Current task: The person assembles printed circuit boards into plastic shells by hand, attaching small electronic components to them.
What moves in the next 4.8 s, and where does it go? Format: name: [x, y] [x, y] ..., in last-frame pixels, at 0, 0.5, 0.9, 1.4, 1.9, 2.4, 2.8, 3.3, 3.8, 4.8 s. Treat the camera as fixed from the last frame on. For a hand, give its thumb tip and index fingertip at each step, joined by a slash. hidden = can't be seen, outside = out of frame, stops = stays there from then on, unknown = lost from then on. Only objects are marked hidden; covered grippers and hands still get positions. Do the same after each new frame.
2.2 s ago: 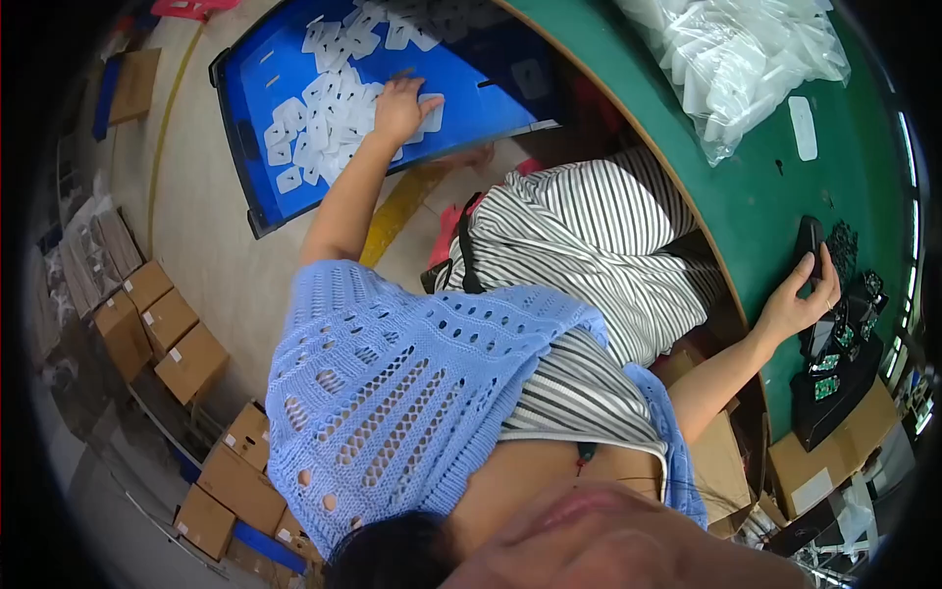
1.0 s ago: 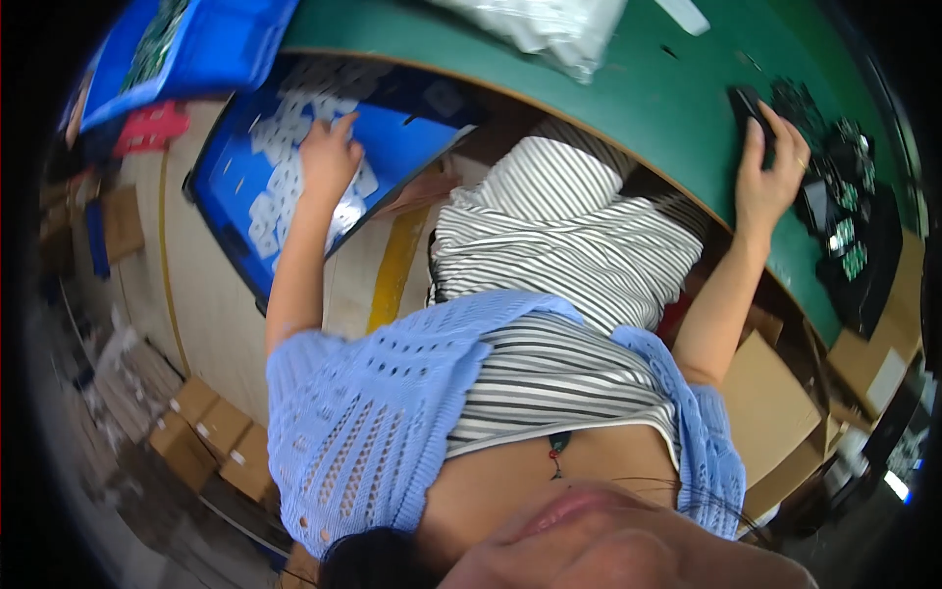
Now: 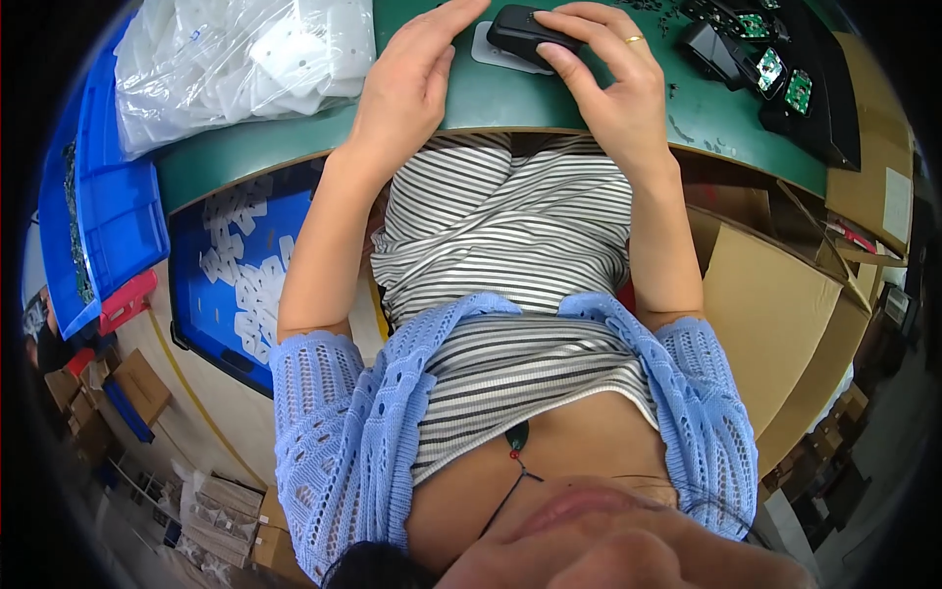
white plastic cover plate: [503, 50] [500, 61] [511, 46] [525, 29] hidden hidden hidden hidden hidden hidden
black plastic shell with circuit board: [530, 34] [513, 44] [516, 48] [528, 15] hidden hidden hidden hidden hidden hidden
left hand: [448, 47]/outside [441, 65]/[496, 24] [451, 69]/[494, 33] [496, 36]/outside outside outside outside outside outside outside
right hand: [554, 46]/[556, 12] [532, 56]/[524, 23] [527, 61]/[530, 38] [544, 19]/outside [571, 34]/[566, 24] outside outside outside outside outside

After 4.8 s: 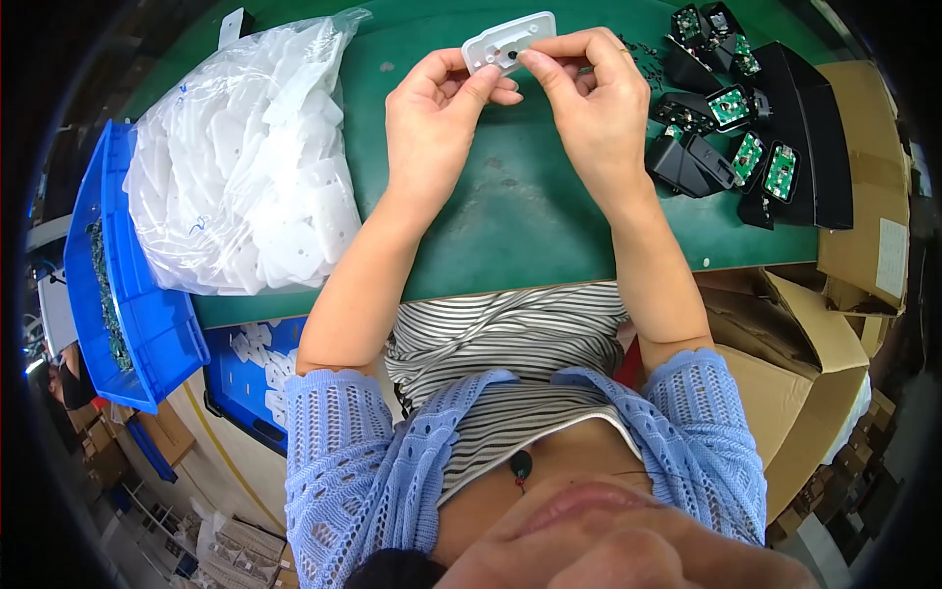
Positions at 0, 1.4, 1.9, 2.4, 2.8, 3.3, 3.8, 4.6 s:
white plastic cover plate: [509, 43] [500, 86] [504, 148] [504, 148] [498, 136] [519, 169] hidden hidden
black plastic shell with circuit board: [689, 163] [689, 163] [681, 158] [546, 213] [604, 154] [556, 150] [509, 172] [513, 174]
small black plastic pin: [512, 54] [484, 78] hidden hidden hidden [528, 170] hidden hidden
left hand: [493, 68]/[494, 60] [457, 54]/[464, 55] [522, 88]/[510, 62] [530, 164]/[540, 152] [524, 161]/[487, 101] [476, 164]/[497, 117] [460, 164]/[503, 142] [466, 189]/[500, 151]
right hand: [530, 56]/[538, 48] [553, 96]/[591, 59] [658, 149]/[698, 110] [562, 225]/[583, 149] [642, 153]/[613, 131] [576, 156]/[583, 128] [528, 178]/[532, 151] [529, 181]/[516, 160]

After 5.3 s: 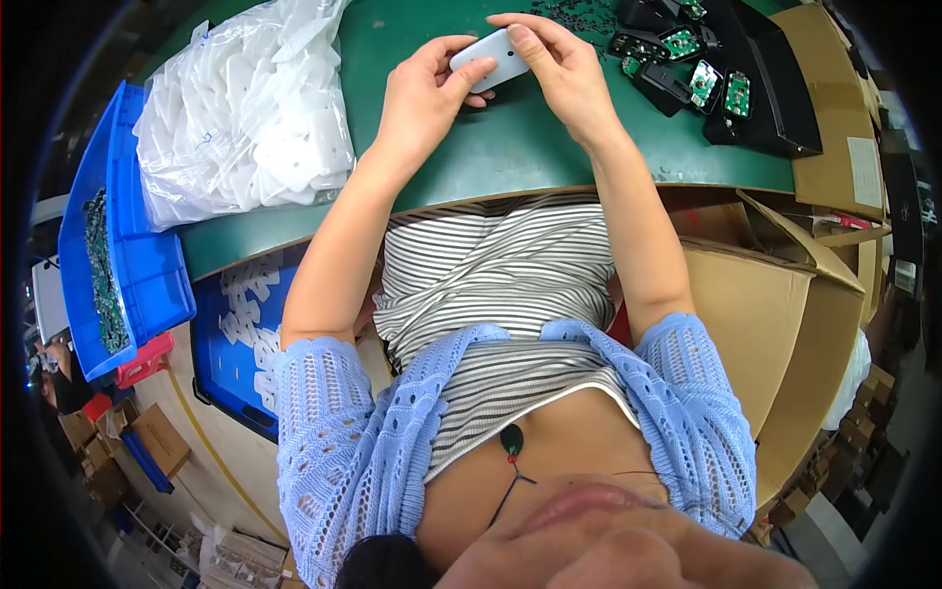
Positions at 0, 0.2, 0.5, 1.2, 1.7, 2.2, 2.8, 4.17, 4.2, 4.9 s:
white plastic cover plate: [493, 60] [492, 27] outside outside outside stops
black plastic shell with circuit board: [487, 85] [484, 52] hidden hidden hidden hidden hidden hidden hidden hidden
white plastic cover plate: hidden hidden hidden hidden hidden hidden [394, 87] [466, 19] [467, 21] [476, 11]
left hand: [488, 54]/[482, 45] [490, 24]/[481, 15] outside outside [477, 43]/[451, 36] [250, 81]/[234, 77] [391, 99]/[380, 81] [465, 24]/[464, 20] stops
right hand: [510, 34]/[496, 25] outside outside [532, 9]/outside [549, 27]/[554, 22] [522, 34]/[532, 12] [440, 79]/[445, 66] [484, 18]/[492, 15] [484, 19]/[494, 17] [486, 25]/[493, 27]

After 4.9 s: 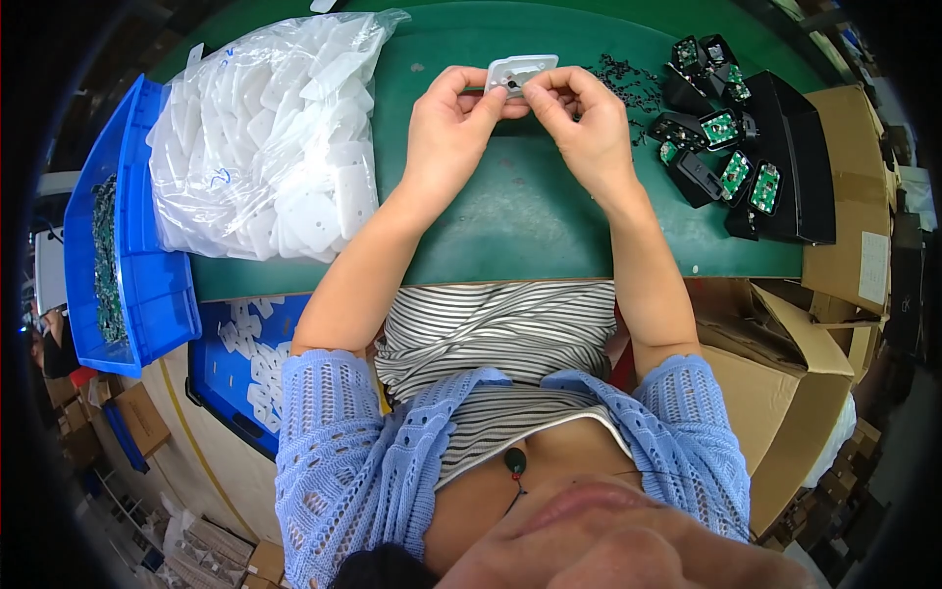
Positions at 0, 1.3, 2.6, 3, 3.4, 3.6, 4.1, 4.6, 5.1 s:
white plastic cover plate: [521, 77] [482, 109] [489, 149] [489, 149] [489, 149] [489, 149] [489, 149] [489, 149] [503, 117]
black plastic shell with circuit board: hidden hidden [518, 83] [523, 91] [526, 89] [528, 95] [523, 110] [558, 159] [589, 118]
small black plastic pin: [512, 84] [470, 99] hidden hidden hidden hidden hidden hidden hidden
left hand: [504, 88]/[503, 82] [456, 78]/[460, 78] [524, 93]/[510, 37] [538, 112]/[529, 48] [513, 79]/[525, 47] [512, 83]/[522, 51] [522, 82]/[530, 69] [554, 136]/[563, 110] [524, 139]/[487, 83]
right hand: [528, 89]/[534, 90] [626, 55]/[668, 31] [554, 83]/[562, 68] [554, 86]/[560, 71] [550, 94]/[554, 87] [558, 103]/[546, 85] [522, 130]/[539, 94] [557, 168]/[563, 133] [628, 138]/[604, 111]

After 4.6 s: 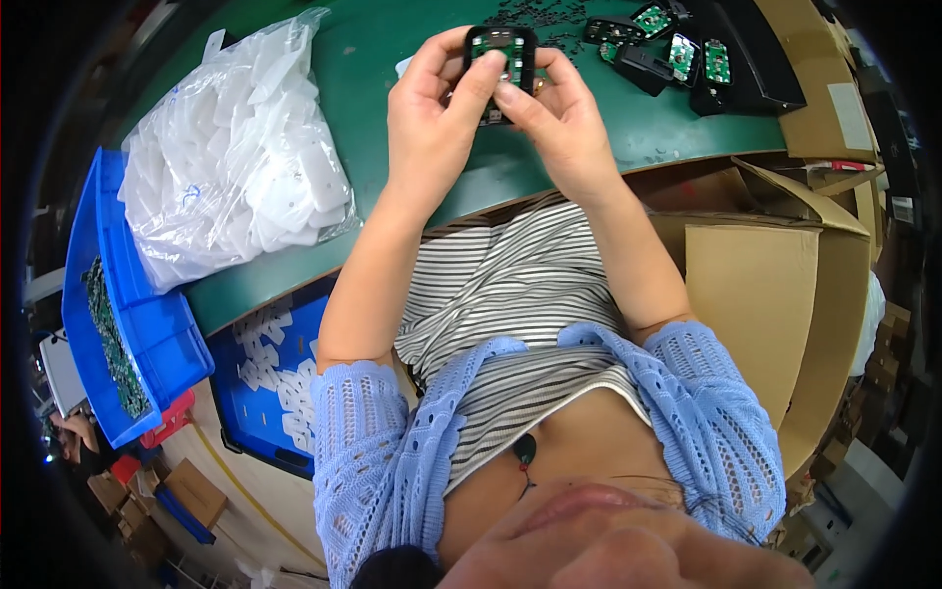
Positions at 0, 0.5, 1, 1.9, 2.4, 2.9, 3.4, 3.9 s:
white plastic cover plate: [405, 68] [445, 71] [452, 93] [457, 29] [459, 5] outside outside outside
black plastic shell with circuit board: [499, 71] [521, 38] [462, 59] [448, 92] outside outside outside outside
left hand: [490, 56]/[494, 36] [474, 88]/[422, 48] [404, 98]/[406, 46] [405, 113]/[429, 77] [442, 15]/[428, 18] outside outside [174, 154]/[176, 135]
right hand: [504, 84]/[500, 56] [566, 48]/[536, 33] [492, 60]/[485, 38] [465, 99]/[454, 85] outside [506, 56]/[510, 34] [518, 20]/[524, 19] [519, 3]/outside

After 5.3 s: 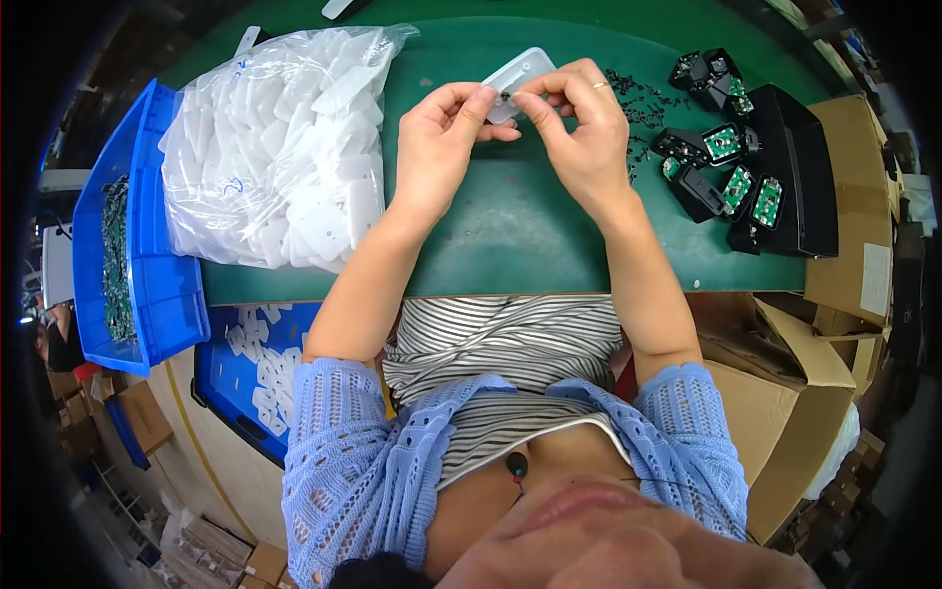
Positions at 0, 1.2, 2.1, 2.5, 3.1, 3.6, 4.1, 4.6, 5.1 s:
white plastic cover plate: [515, 82] [524, 106] [495, 144] [492, 166] [489, 193] [511, 159] [530, 129] outside outside
black plastic shell with circuit board: hidden hidden [656, 121] [574, 201] [497, 173] [496, 180] [527, 110] [517, 6] outside
small black plastic pin: [506, 97] [507, 108] [490, 135] [499, 164] hidden hidden hidden hidden hidden
left hand: [493, 91]/[498, 93] [492, 106]/[500, 99] [519, 144]/[474, 107] [471, 175]/[483, 123] [455, 173]/[486, 139] [438, 189]/[485, 160] [502, 128]/[496, 93] outside outside
right hand: [521, 94]/[537, 94] [512, 115]/[545, 107] [642, 134]/[674, 110] [578, 218]/[594, 191] [517, 187]/[510, 154] [509, 195]/[498, 167] [557, 80]/[549, 71] [572, 117]/[600, 79] [588, 106]/[592, 100]

